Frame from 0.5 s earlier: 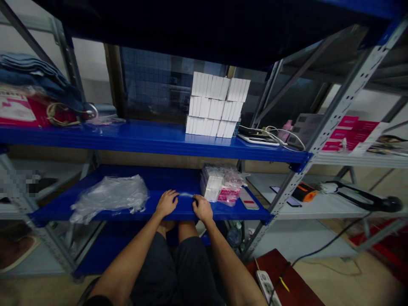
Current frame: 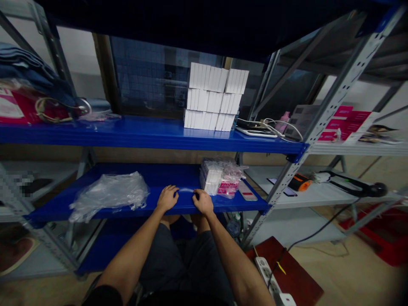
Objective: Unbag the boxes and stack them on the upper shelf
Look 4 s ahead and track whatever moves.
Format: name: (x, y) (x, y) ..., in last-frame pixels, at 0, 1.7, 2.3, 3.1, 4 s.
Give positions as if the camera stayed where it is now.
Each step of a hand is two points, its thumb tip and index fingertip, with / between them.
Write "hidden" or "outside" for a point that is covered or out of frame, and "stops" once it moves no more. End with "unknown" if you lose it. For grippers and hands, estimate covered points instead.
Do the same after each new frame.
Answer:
bundle of white boxes with blue print: (212, 172) (176, 184) (179, 189) stops
clear plastic bag: (212, 170) (177, 187) (179, 191) (180, 191) (183, 189)
left hand: (177, 193)/(180, 189) (159, 180)/(162, 174) (167, 184)/(170, 177) (163, 182)/(165, 177) (167, 185)/(166, 177)
right hand: (195, 195)/(193, 191) (181, 188)/(179, 177) (189, 185)/(189, 177) (199, 185)/(196, 185) (197, 186)/(200, 183)

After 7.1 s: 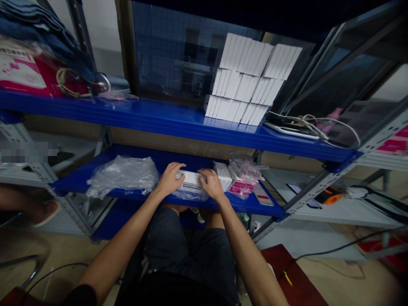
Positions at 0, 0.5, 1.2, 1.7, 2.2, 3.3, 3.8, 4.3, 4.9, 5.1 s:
bundle of white boxes with blue print: (191, 179) (189, 179) (188, 157) (192, 180) (192, 191) (197, 170) (193, 93) (198, 100) (199, 104) (199, 104)
clear plastic bag: (190, 192) (190, 192) (191, 179) (174, 190) (174, 190) (174, 190) (174, 190) (174, 190) (186, 180) (183, 180)
left hand: (182, 177)/(186, 166) (186, 186)/(181, 161) (187, 180)/(173, 160) (180, 180)/(169, 161) (182, 188)/(173, 172) (173, 172)/(166, 144) (187, 104)/(192, 88) (194, 110)/(197, 96) (175, 162)/(174, 159) (175, 158)/(173, 153)
right hand: (201, 177)/(200, 172) (200, 180)/(198, 165) (196, 169)/(194, 148) (213, 184)/(219, 158) (215, 195)/(217, 179) (200, 203)/(226, 172) (189, 95)/(204, 85) (201, 105)/(203, 85) (193, 169)/(195, 165) (191, 164)/(194, 164)

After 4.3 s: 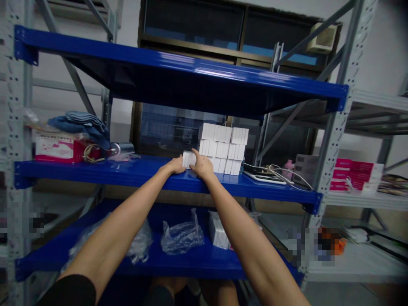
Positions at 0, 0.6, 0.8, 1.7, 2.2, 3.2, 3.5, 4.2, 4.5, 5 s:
clear plastic bag: (182, 235) (182, 238) (180, 238) (181, 256) (172, 229) (128, 235) (125, 232) hidden hidden hidden
bundle of white boxes: (218, 230) (218, 230) (218, 230) (218, 230) (218, 230) (218, 230) (205, 227) (195, 236) (195, 240) (195, 240)
clear plastic bag: (218, 229) (218, 229) (218, 229) (218, 229) (218, 229) (218, 229) (215, 228) (194, 240) stops
left hand: (187, 168)/(189, 157) (171, 217)/(169, 213) (171, 212)/(169, 207) (177, 240)/(175, 232) (167, 217)/(166, 201) (132, 222)/(135, 213) (171, 218)/(173, 215) (191, 237)/(197, 233) (190, 237)/(192, 238) (196, 232)/(201, 223)
right hand: (192, 164)/(193, 151) (188, 223)/(191, 219) (187, 218)/(189, 217) (188, 243)/(189, 235) (183, 248)/(181, 233) (136, 224)/(136, 217) (192, 219)/(195, 211) (200, 237)/(196, 230) (203, 239)/(202, 240) (206, 233)/(206, 234)

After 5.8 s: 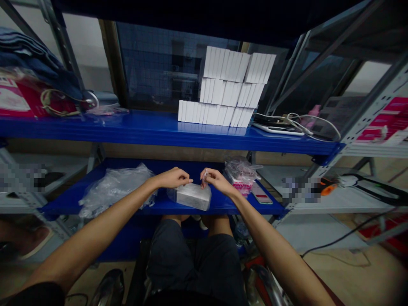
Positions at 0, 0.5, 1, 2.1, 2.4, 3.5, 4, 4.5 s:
bundle of white boxes: (194, 196) (194, 196) (193, 196) (194, 195) (194, 194) (187, 170) (176, 155) (178, 69)
clear plastic bag: (191, 194) (193, 194) (192, 196) (194, 198) (194, 202) (188, 185) (190, 180) (193, 173)
left hand: (194, 183)/(184, 188) (185, 180)/(186, 184) (180, 188)/(185, 191) (182, 196)/(187, 185) (177, 203)/(185, 182) (181, 194)/(182, 178) (181, 169)/(179, 156) (164, 72)/(169, 74)
right hand: (203, 179)/(200, 180) (203, 182)/(196, 182) (210, 185)/(200, 186) (207, 191)/(204, 188) (214, 212)/(209, 191) (194, 181)/(191, 163) (189, 178)/(191, 138) (171, 72)/(180, 58)

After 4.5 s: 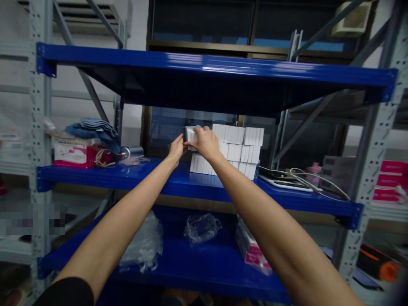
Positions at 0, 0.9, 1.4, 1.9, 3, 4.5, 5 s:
bundle of white boxes: (193, 136) (202, 149) stops
clear plastic bag: (202, 228) (202, 228) (203, 227) (195, 209) (197, 258) (136, 235) (137, 236)
left hand: (183, 138)/(186, 138) (200, 184)/(205, 177) (192, 226)/(186, 220) (178, 205)/(178, 201) (197, 246)/(192, 234) (134, 228)/(131, 220) (132, 227)/(131, 219)
right hand: (189, 141)/(195, 132) (211, 194)/(207, 192) (214, 222)/(215, 215) (218, 213)/(217, 211) (200, 245)/(204, 232) (140, 232)/(146, 222) (158, 218)/(156, 215)

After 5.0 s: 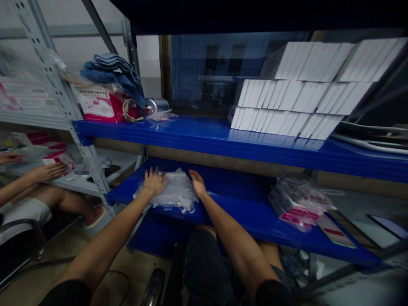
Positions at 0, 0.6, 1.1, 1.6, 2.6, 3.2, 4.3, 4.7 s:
pink boxes in a clear bag: (302, 194) (303, 191) (260, 180) (234, 204) stops
left hand: (168, 180)/(166, 173) (236, 201)/(236, 193) (232, 195)/(232, 186) (234, 206)/(234, 199) (232, 204)/(226, 196) (230, 206)/(231, 207) (226, 203)/(222, 186) (224, 209)/(229, 197)
right hand: (191, 174)/(188, 171) (270, 186)/(269, 178) (265, 189)/(275, 177) (241, 207)/(240, 202) (254, 205)/(256, 199) (249, 214)/(242, 213) (249, 210)/(242, 200) (248, 211)/(242, 202)

